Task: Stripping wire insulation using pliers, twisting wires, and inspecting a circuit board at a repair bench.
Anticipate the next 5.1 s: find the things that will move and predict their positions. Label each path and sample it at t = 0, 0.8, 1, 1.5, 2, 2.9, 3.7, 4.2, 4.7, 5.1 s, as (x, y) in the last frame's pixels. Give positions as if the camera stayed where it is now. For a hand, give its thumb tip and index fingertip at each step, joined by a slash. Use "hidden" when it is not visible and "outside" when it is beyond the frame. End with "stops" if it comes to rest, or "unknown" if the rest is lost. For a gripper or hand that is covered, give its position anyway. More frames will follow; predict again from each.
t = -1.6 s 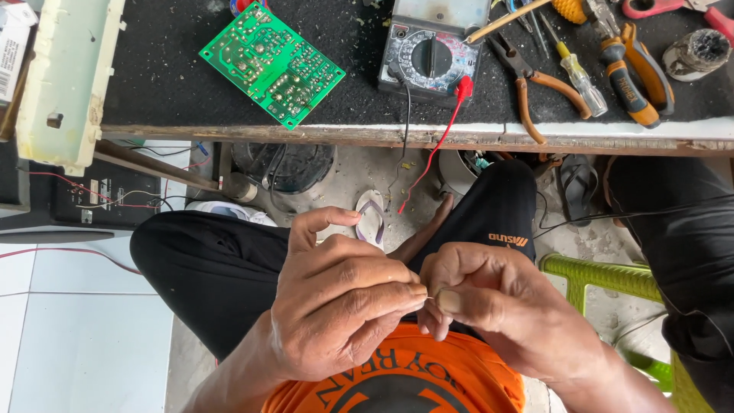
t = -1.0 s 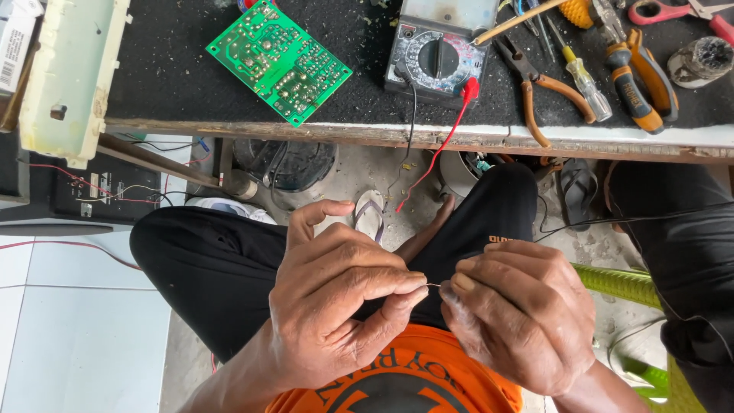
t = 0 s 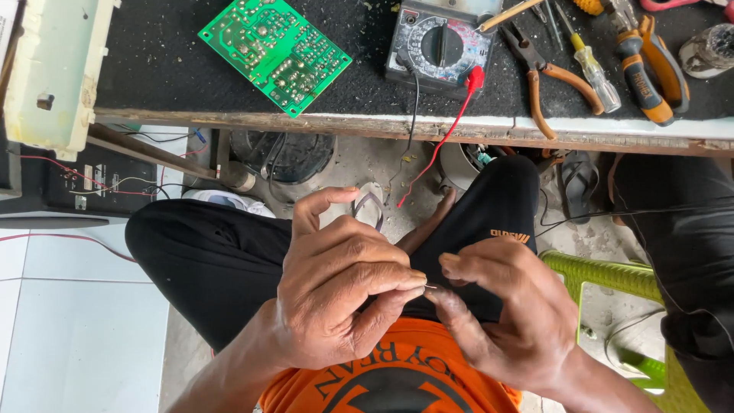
short thin wire piece: (430, 288) (435, 293) (432, 284) (434, 280) (429, 280) (440, 266) (437, 273) (432, 287) stops
left hand: (411, 276)/(418, 283) (413, 285)/(427, 286) (413, 271)/(419, 278) (418, 269)/(427, 278) (408, 264)/(416, 277) (392, 262)/(406, 235) (424, 270)/(426, 276) (415, 277)/(419, 285) (420, 276)/(415, 285) (421, 278)/(424, 284)
right hand: (438, 296)/(453, 266) (443, 287)/(465, 313) (441, 303)/(433, 288) (440, 288)/(438, 279) (430, 307)/(427, 285) (452, 280)/(454, 271) (445, 276)/(447, 270) (451, 289)/(438, 307) (447, 282)/(441, 272) (439, 296)/(440, 290)

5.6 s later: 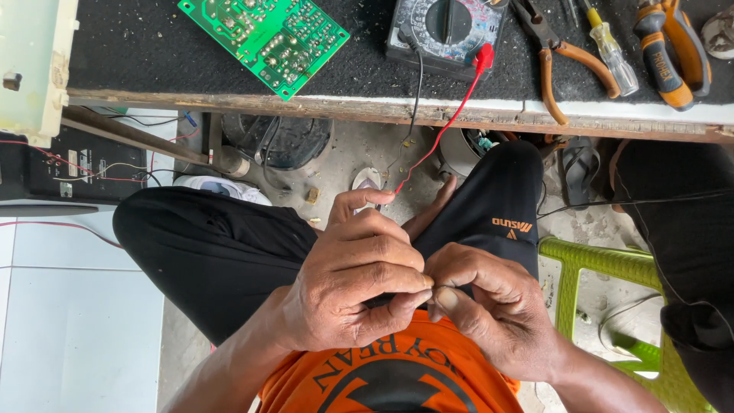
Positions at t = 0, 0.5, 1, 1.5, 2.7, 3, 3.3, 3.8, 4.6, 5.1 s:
short thin wire piece: (432, 297) (432, 294) (434, 286) (433, 276) (431, 269) (435, 272) (439, 280) (437, 286) (431, 280) (431, 274)
left hand: (425, 286)/(424, 290) (426, 295)/(417, 296) (426, 286)/(417, 289) (416, 289)/(421, 264) (419, 262)/(414, 274) (428, 268)/(416, 280) (431, 280)/(430, 284) (428, 289)/(427, 284) (412, 283)/(419, 275) (418, 267)/(417, 276)
right hand: (440, 293)/(433, 303) (458, 284)/(455, 322) (441, 289)/(444, 275) (446, 292)/(444, 285) (432, 299)/(453, 265) (454, 279)/(445, 268) (449, 289)/(452, 282) (446, 279)/(460, 304) (444, 267)/(443, 292) (445, 264)/(451, 293)

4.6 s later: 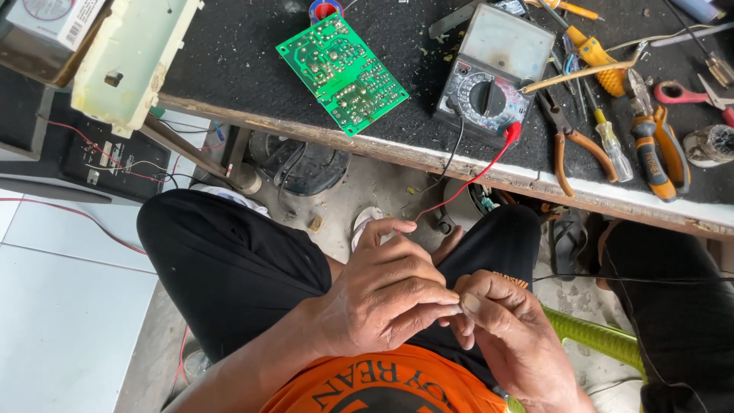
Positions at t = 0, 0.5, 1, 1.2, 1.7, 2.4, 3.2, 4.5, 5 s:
green and yellow circuit board: (342, 75) (342, 75) (342, 75) (342, 75) (342, 75) (342, 75) (345, 74) (252, 91) (323, 202)
short thin wire piece: (461, 306) (459, 302) (457, 291) (459, 260) (500, 85) (493, 99) (496, 80) hidden hidden
left hand: (452, 303)/(456, 299) (453, 292)/(452, 300) (452, 286)/(449, 288) (444, 273)/(440, 265) (367, 167)/(388, 94) (407, 161)/(413, 73) (395, 149)/(412, 78) (305, 129)/outside (275, 176)/(334, 144)
right hand: (470, 299)/(466, 321) (469, 297)/(472, 323) (464, 290)/(463, 314) (473, 264)/(469, 279) (508, 89)/(514, 88) (505, 103)/(507, 103) (503, 86)/(508, 87) (410, 58)/(407, 54) (396, 210)/(390, 198)

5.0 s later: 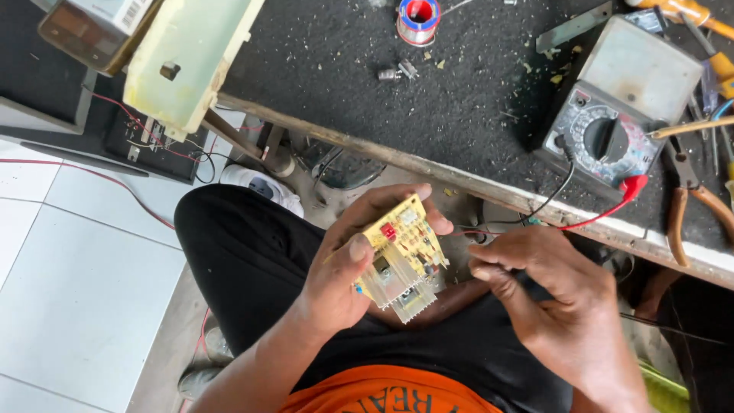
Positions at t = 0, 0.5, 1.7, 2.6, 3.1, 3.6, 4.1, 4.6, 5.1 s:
green and yellow circuit board: (398, 255) (450, 323) (484, 366) (484, 369) (488, 365) (509, 364) (519, 375) (520, 375) (511, 373)
left hand: (362, 243)/(424, 192) (427, 270)/(491, 266) (481, 290)/(521, 283) (492, 314)/(519, 302) (490, 308)/(521, 300) (543, 365)/(549, 335) (545, 379)/(556, 347) (548, 385)/(556, 351) (547, 369)/(557, 345)
right hand: (482, 273)/(476, 258) (498, 366)/(495, 342) outside/(536, 407) outside unknown

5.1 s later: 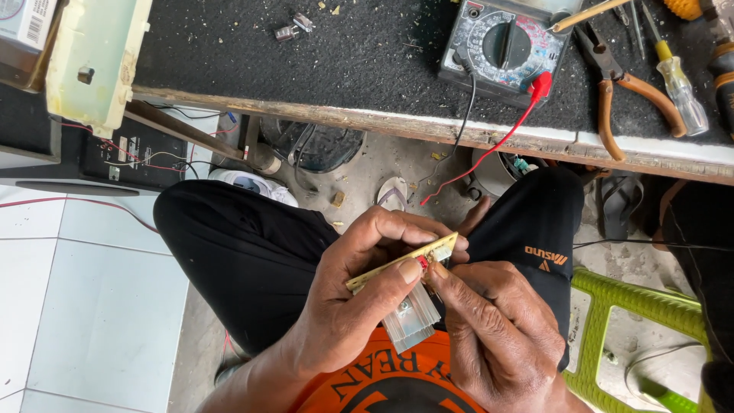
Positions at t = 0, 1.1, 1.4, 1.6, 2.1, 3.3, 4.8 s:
right hand: (450, 296)/(436, 268) (456, 292)/(436, 265) (455, 288)/(432, 264) (462, 287)/(437, 268) (460, 289)/(436, 268) (465, 290)/(437, 261) (492, 293)/(440, 262)

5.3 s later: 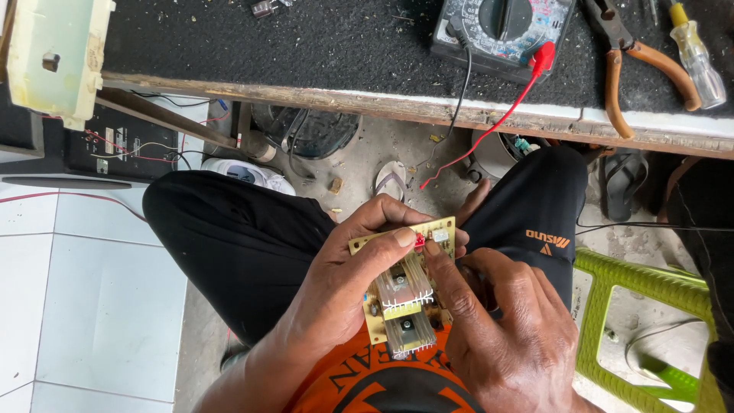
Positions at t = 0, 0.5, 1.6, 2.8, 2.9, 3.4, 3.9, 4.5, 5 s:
green and yellow circuit board: (406, 282) (411, 282) (413, 288) (420, 281) (426, 282) (434, 269) (425, 271) (420, 268) (418, 267)
left hand: (412, 235)/(428, 238) (413, 236)/(432, 238) (406, 232)/(424, 220) (409, 234)/(434, 211) (402, 234)/(437, 215) (372, 213)/(463, 210) (363, 211)/(471, 210) (353, 212)/(460, 201) (350, 220)/(462, 202)
right hand: (491, 287)/(431, 249) (484, 284)/(433, 248) (496, 332)/(480, 312) (469, 301)/(452, 291) (472, 299)/(454, 291) (478, 289)/(461, 290) (511, 290)/(483, 278) (494, 303)/(486, 298) (491, 307)/(483, 302)

